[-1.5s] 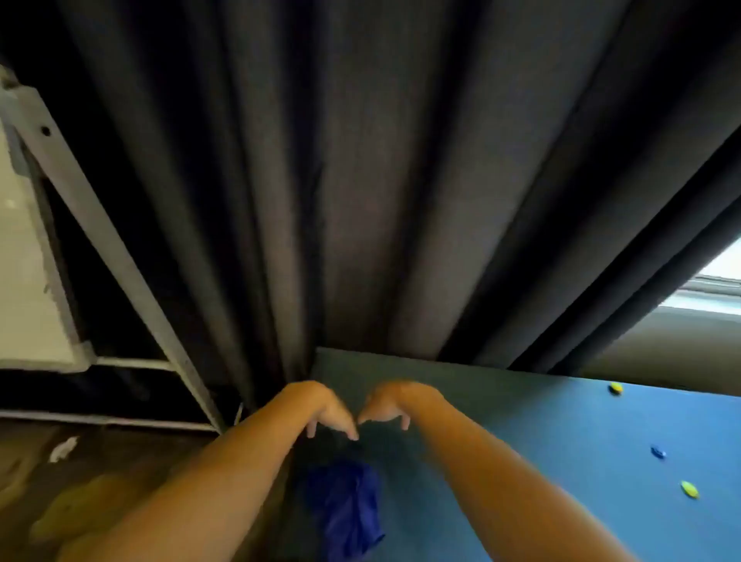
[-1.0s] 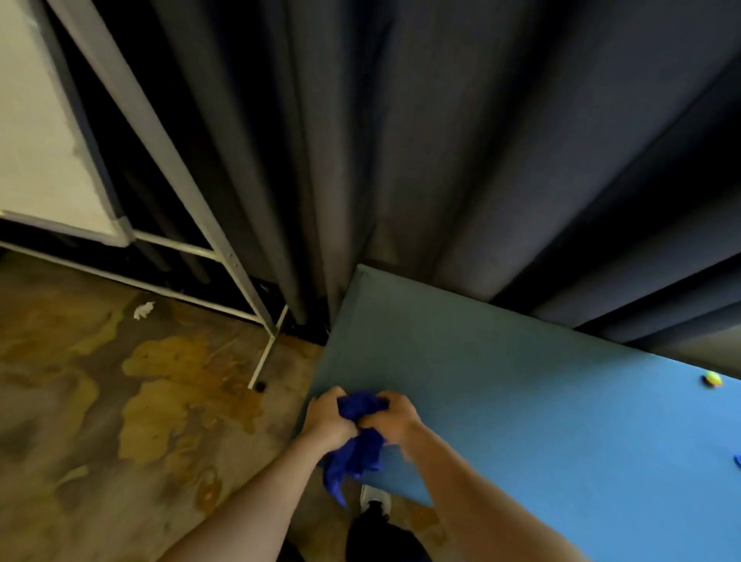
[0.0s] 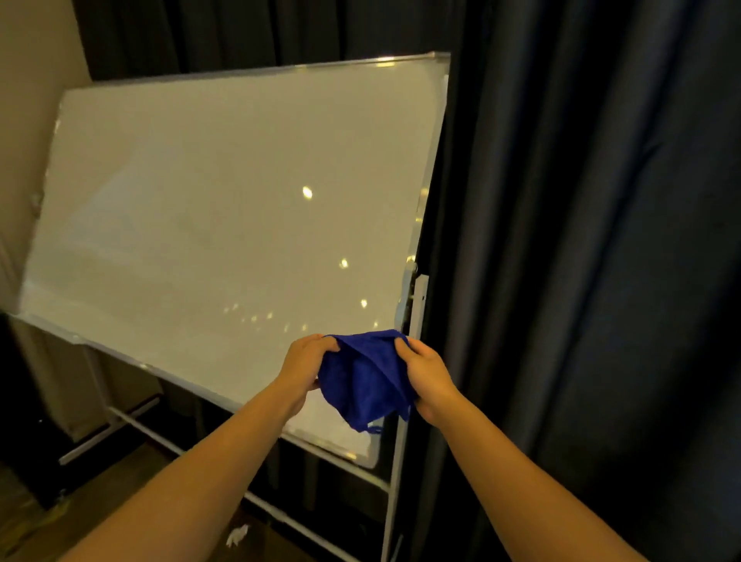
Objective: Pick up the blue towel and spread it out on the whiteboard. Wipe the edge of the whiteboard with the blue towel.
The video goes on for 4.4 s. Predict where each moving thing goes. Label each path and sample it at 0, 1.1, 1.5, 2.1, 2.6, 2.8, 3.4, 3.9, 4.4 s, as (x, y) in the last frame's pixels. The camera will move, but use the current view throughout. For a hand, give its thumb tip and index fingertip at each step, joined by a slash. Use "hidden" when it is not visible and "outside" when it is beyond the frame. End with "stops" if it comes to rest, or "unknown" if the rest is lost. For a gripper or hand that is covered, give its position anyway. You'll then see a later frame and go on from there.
blue towel: (366, 375) (313, 118) (275, 71) (299, 76) (262, 80) (295, 76) (301, 76) (326, 73) (389, 71)
left hand: (335, 349)/(341, 348) (274, 48)/(279, 60) (244, 16)/(247, 14) (270, 62)/(272, 62) (271, 72)/(270, 79) (265, 71)/(264, 76) (251, 105)/(241, 74) (277, 103)/(266, 72) (311, 100)/(295, 69)
right hand: (395, 339)/(385, 340) (325, 52)/(323, 58) (291, 65)/(277, 29) (314, 56)/(310, 61) (248, 74)/(253, 53) (252, 97)/(264, 64) (279, 92)/(289, 65) (296, 91)/(306, 62) (353, 90)/(372, 61)

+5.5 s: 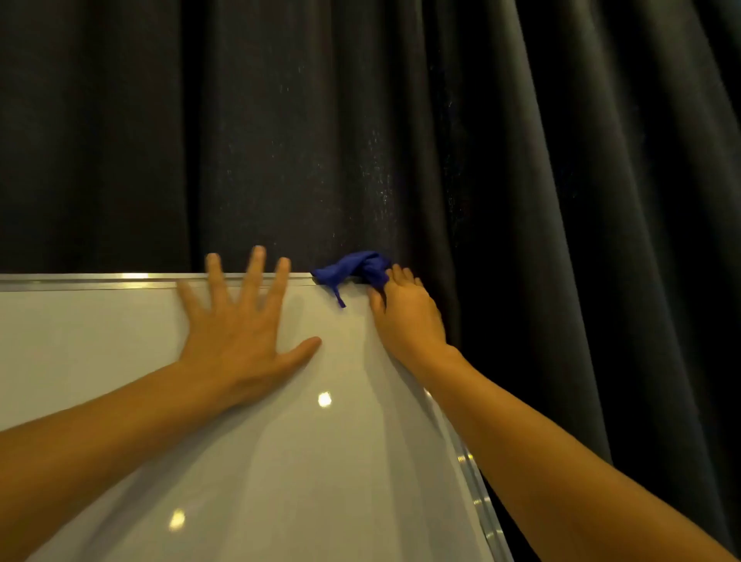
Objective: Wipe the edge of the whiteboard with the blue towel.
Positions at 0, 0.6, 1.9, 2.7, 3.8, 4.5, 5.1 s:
blue towel: (357, 270) (357, 248) (393, 299) (385, 292) (448, 390) (459, 477) outside
left hand: (317, 332)/(277, 258) (340, 236)/(346, 228) (345, 302)/(311, 274) (398, 361)/(351, 288) (390, 363)/(345, 289) (375, 374)/(339, 303) outside/(466, 492)
right hand: (379, 290)/(388, 264) (383, 227)/(376, 223) (418, 349)/(412, 322) (417, 322)/(407, 286) (424, 332)/(422, 307) (463, 470)/(451, 420) outside

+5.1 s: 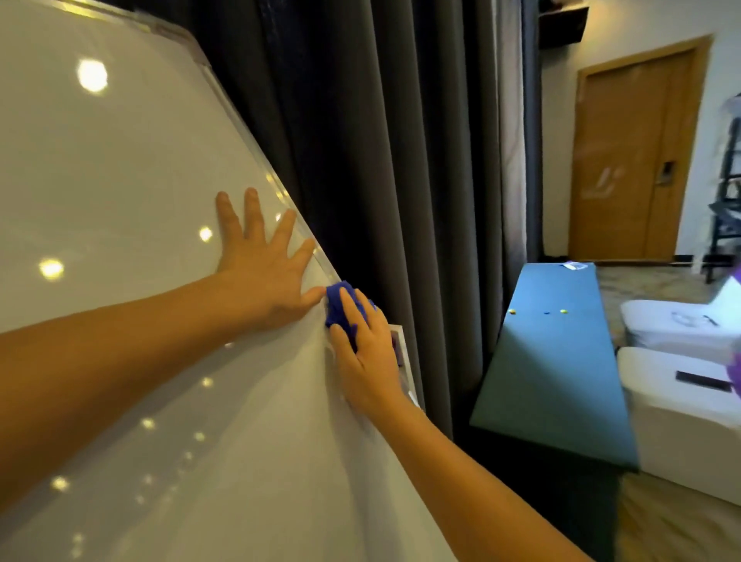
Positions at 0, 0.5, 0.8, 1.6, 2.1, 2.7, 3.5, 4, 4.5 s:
blue towel: (346, 311) (436, 424) (465, 479) (424, 441) (462, 532) outside outside outside outside
left hand: (330, 285)/(315, 224) (363, 332)/(342, 260) (392, 407)/(365, 327) (409, 467)/(392, 384) (414, 491)/(400, 404) (420, 546)/(411, 448) (427, 549)/(417, 469) outside outside
right hand: (335, 327)/(345, 288) (401, 393)/(428, 370) (434, 449)/(450, 432) (391, 438)/(405, 407) (468, 523)/(461, 532) (465, 559)/outside outside outside outside

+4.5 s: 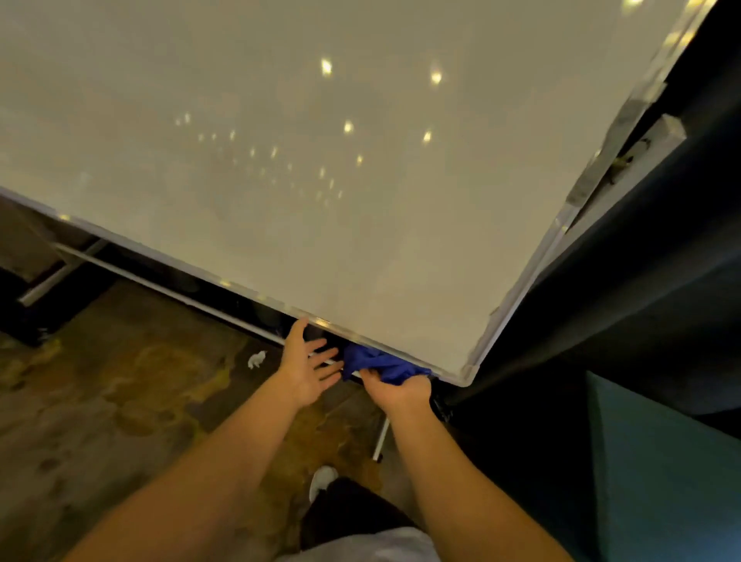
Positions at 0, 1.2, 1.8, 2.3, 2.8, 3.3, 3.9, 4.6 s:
blue towel: (384, 365) (224, 272) (216, 275) (164, 250) (123, 229) (55, 201) outside outside
left hand: (312, 318)/(333, 339) (356, 274)/(334, 291) (272, 250)/(259, 277) (199, 205)/(184, 237) (135, 179)/(135, 228) (84, 162)/(113, 204) outside/(48, 180) outside
right hand: (411, 356)/(390, 341) (265, 291)/(242, 283) (253, 271)/(228, 285) (178, 233)/(178, 241) (118, 222)/(106, 235) (53, 185)/(47, 199) outside outside

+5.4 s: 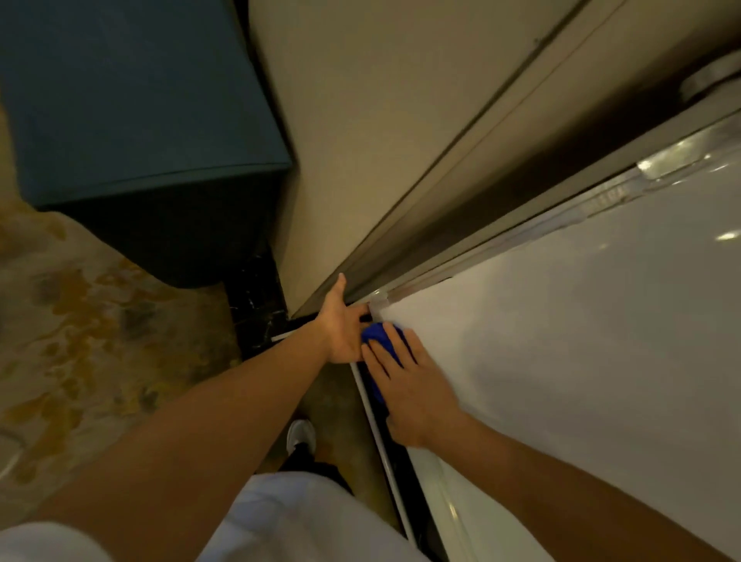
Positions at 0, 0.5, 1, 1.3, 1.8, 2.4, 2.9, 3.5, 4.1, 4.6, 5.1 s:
blue towel: (381, 349) (378, 284) (412, 272) (417, 258) (501, 219) (513, 227) (634, 188) outside outside outside hidden
left hand: (345, 272)/(389, 312) (359, 241)/(389, 271) (387, 285)/(376, 261) (394, 290)/(375, 271) (448, 314)/(403, 262) (499, 314)/(443, 240) (589, 307)/(535, 199) outside outside outside outside
right hand: (381, 408)/(366, 341) (373, 302)/(378, 253) (413, 298)/(387, 246) (387, 329)/(391, 270) (444, 303)/(460, 230) (456, 295)/(490, 218) (557, 263)/(620, 173) outside unknown

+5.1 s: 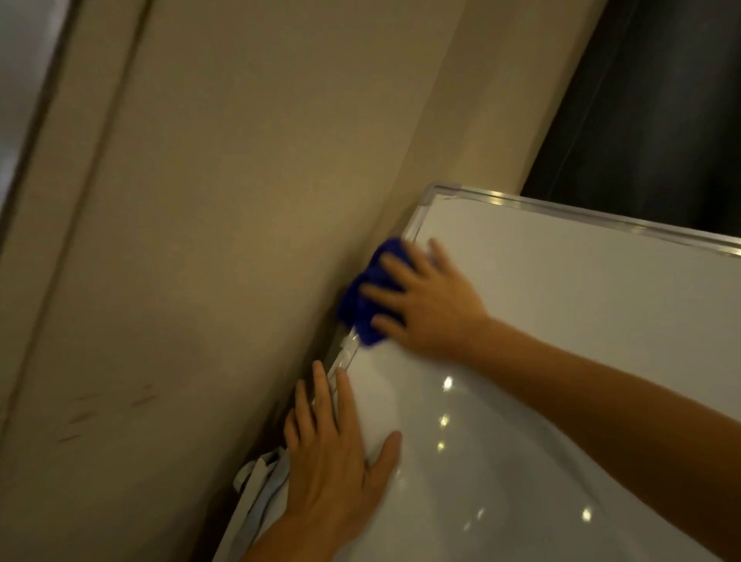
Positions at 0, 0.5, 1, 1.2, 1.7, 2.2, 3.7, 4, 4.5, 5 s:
blue towel: (377, 292) (408, 239) (468, 204) (544, 221) outside outside outside hidden hidden hidden
left hand: (398, 436)/(334, 371) (425, 410)/(356, 344) (484, 328)/(427, 265) (547, 275)/(477, 224) outside outside outside unknown
right hand: (377, 316)/(367, 283) (395, 270)/(389, 241) (455, 227)/(463, 202) (540, 247)/(542, 210) outside outside outside unknown

